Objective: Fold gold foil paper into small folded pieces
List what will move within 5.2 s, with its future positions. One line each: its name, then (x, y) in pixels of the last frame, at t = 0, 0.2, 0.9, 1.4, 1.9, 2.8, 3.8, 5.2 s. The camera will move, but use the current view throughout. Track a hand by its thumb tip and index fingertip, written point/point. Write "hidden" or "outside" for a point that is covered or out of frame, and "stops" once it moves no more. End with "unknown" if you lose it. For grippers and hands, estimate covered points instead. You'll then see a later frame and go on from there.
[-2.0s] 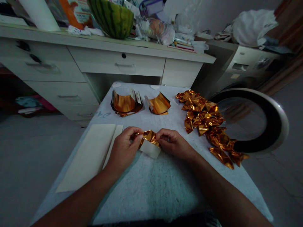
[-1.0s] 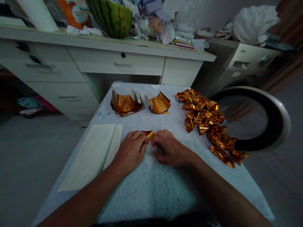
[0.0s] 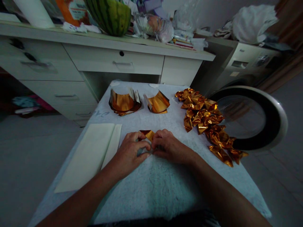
left hand: (146, 153)/(150, 152) (148, 148)/(150, 150) (146, 146)/(147, 149) (147, 145)/(148, 148) (147, 144)/(148, 148) (146, 145)/(149, 146) (145, 147)/(149, 145) (143, 150)/(150, 145)
right hand: (153, 153)/(152, 152) (153, 149)/(153, 150) (162, 144)/(154, 143) (155, 146)/(153, 144) (155, 146)/(153, 143) (154, 146)/(152, 144) (160, 147)/(152, 143) (155, 147)/(152, 149)

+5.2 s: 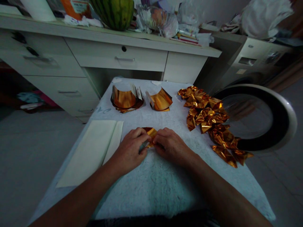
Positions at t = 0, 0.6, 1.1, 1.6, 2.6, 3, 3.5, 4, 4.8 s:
left hand: (145, 147)/(152, 143) (150, 143)/(150, 147) (141, 142)/(143, 139) (144, 142)/(147, 144) (144, 137)/(143, 139) (143, 137)/(142, 140) (142, 137)/(143, 136) (141, 138)/(149, 136) (141, 139)/(149, 133)
right hand: (157, 145)/(154, 147) (154, 145)/(155, 145) (160, 139)/(157, 142) (162, 141)/(158, 142) (158, 136)/(160, 140) (159, 135)/(161, 139) (160, 136)/(161, 138) (157, 136)/(152, 140) (153, 137)/(152, 135)

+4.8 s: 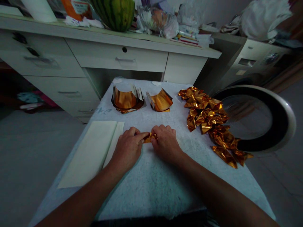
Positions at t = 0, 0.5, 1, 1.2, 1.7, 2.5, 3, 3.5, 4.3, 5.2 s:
left hand: (141, 139)/(150, 134) (141, 139)/(149, 135) (142, 139)/(149, 135) (146, 139)/(150, 134) (143, 139)/(148, 134) (136, 141)/(148, 136) (135, 141)/(148, 136) (143, 144)/(150, 138) (146, 140)/(149, 134) (150, 142)/(152, 135)
right hand: (153, 138)/(152, 135) (164, 138)/(159, 126) (159, 135)/(156, 134) (156, 138)/(153, 137) (156, 138)/(153, 136) (155, 138)/(154, 130) (166, 138)/(161, 128) (163, 140)/(158, 137) (161, 138)/(159, 132) (160, 140)/(159, 131)

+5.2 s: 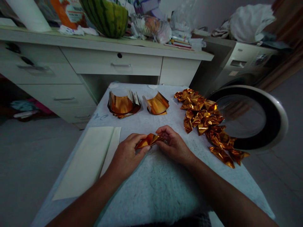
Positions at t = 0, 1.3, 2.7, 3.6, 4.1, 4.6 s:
left hand: (148, 146)/(150, 139) (145, 143)/(149, 133) (143, 142)/(145, 130) (140, 139)/(141, 135) (145, 144)/(147, 136) (143, 142)/(147, 136)
right hand: (157, 143)/(156, 135) (155, 143)/(153, 136) (156, 141)/(155, 139) (157, 137)/(159, 137) (157, 144)/(156, 137) (157, 145)/(155, 137)

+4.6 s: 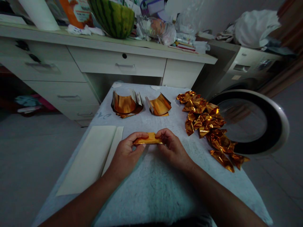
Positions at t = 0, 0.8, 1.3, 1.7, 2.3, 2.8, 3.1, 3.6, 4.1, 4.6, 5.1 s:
left hand: (145, 143)/(148, 136) (142, 143)/(146, 145) (141, 140)/(146, 140) stops
right hand: (159, 146)/(157, 139) (160, 144)/(157, 144) (159, 142)/(157, 144) (159, 140)/(158, 144) (158, 140)/(157, 144) (158, 140)/(157, 144) (157, 141)/(157, 144) (158, 140)/(157, 143) (157, 141)/(156, 145) (158, 140)/(157, 144) (158, 139)/(157, 142)

